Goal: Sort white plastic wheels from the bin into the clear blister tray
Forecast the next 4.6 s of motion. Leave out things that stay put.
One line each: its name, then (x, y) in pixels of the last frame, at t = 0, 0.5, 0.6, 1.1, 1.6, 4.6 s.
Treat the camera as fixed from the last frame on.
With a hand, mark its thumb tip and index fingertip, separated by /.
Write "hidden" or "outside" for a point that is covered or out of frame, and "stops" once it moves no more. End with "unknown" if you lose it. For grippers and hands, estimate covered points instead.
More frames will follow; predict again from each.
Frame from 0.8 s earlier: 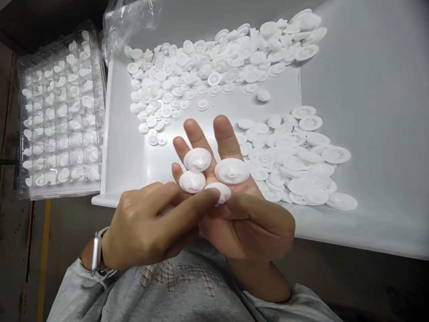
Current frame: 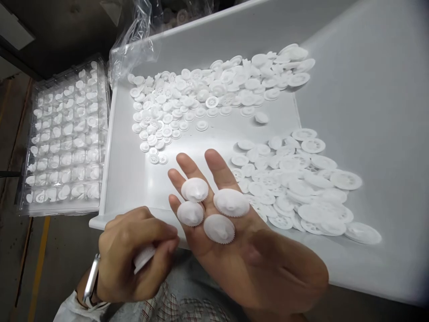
bunch of white plastic wheels: (210, 208) (204, 198) (201, 197) (183, 193) (148, 155) hidden
bunch of white plastic wheels: hidden (104, 217) (104, 226) (123, 192) (119, 196) hidden
right hand: (236, 233)/(214, 153) (230, 169)/(211, 150) (220, 169)/(201, 152) (203, 164)/(173, 148) (140, 134)/(133, 138) (65, 89)/(69, 92)

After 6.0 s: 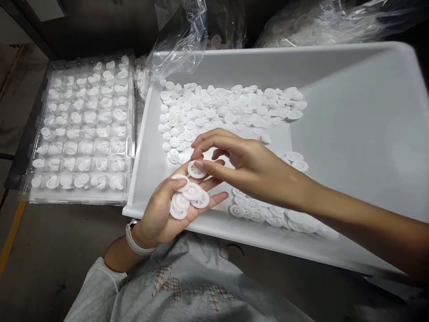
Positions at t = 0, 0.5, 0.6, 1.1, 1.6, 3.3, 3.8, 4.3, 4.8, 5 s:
bunch of white plastic wheels: (188, 191) (189, 186) (190, 185) (189, 184) (190, 184) (192, 184) stops
left hand: (191, 173)/(209, 149) (188, 172)/(196, 150) (188, 173)/(196, 150) (185, 172)/(193, 149) (188, 175)/(196, 150) (172, 166)/(195, 149) (174, 167)/(196, 149) (174, 168)/(197, 150) (197, 187)/(196, 151) (198, 187)/(196, 151)
right hand: (197, 164)/(195, 162) (220, 185)/(205, 186) (228, 179)/(213, 179) (233, 179)/(219, 178) (220, 209)/(206, 205) unknown

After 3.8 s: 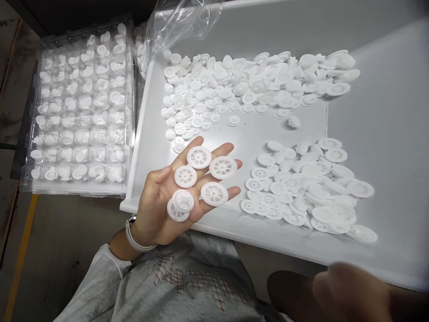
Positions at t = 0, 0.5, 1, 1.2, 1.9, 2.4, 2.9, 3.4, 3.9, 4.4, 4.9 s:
bunch of white plastic wheels: (199, 181) (198, 180) (197, 177) (199, 178) (242, 174) (264, 194) (260, 197) (265, 201) (268, 202) (258, 201) (261, 207)
left hand: (175, 159)/(203, 135) (175, 160)/(205, 137) (203, 183)/(203, 138) (204, 184)/(203, 138) unknown

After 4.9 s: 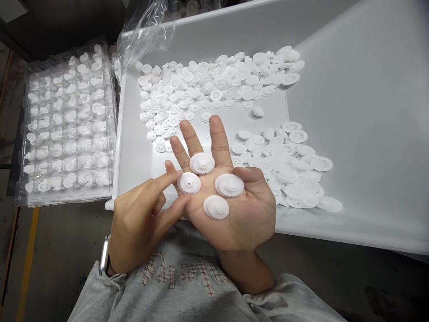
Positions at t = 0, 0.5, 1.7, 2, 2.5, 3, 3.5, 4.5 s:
left hand: (183, 199)/(184, 176) (188, 201)/(187, 178) (221, 218)/(217, 204) (229, 216)/(219, 198) (219, 194)/(200, 169) (188, 205)/(189, 185) (137, 187)/(158, 174) (172, 189)/(170, 165)
right hand: (234, 162)/(218, 114) (237, 156)/(198, 125) (266, 151)/(199, 125) (264, 151)/(196, 125) (263, 149)/(197, 128) (255, 149)/(201, 127) (229, 152)/(202, 130) (223, 154)/(212, 143)

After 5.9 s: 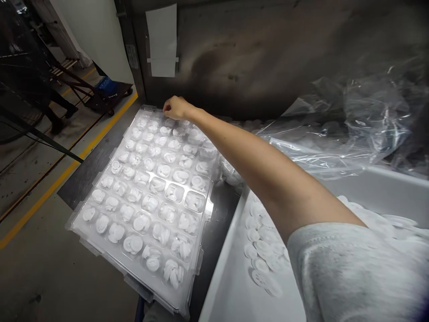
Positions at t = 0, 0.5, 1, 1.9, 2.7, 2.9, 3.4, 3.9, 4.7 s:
right hand: (159, 114)/(162, 110) (161, 118)/(163, 112) (216, 167)/(210, 162) (237, 241)/(238, 225) unknown

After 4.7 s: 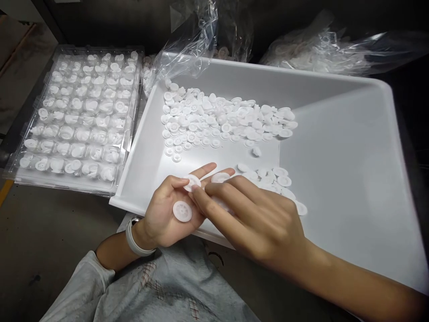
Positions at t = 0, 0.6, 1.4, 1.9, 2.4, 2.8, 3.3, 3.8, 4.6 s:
bunch of white plastic wheels: (198, 194) (198, 195) (200, 196) (194, 190) (198, 188) (200, 188) (200, 183) (194, 176) (191, 171)
handful of white plastic wheels: (246, 175) (253, 183) (249, 185) (257, 203) (265, 192) (270, 187) hidden hidden hidden
left hand: (193, 176)/(220, 164) (190, 176)/(214, 161) (196, 177)/(222, 163) (185, 172)/(213, 158) (186, 172)/(213, 156) (187, 172)/(210, 157) (185, 170)/(212, 156) (173, 166)/(194, 150) (170, 162)/(193, 145)
right hand: (207, 193)/(195, 191) (223, 180)/(218, 178) (220, 175)/(219, 176) (219, 197)/(217, 191) (225, 188)/(231, 192) (237, 180)/(244, 185) (200, 219)/(190, 214) (219, 206)/(207, 215) (222, 200)/(212, 197)

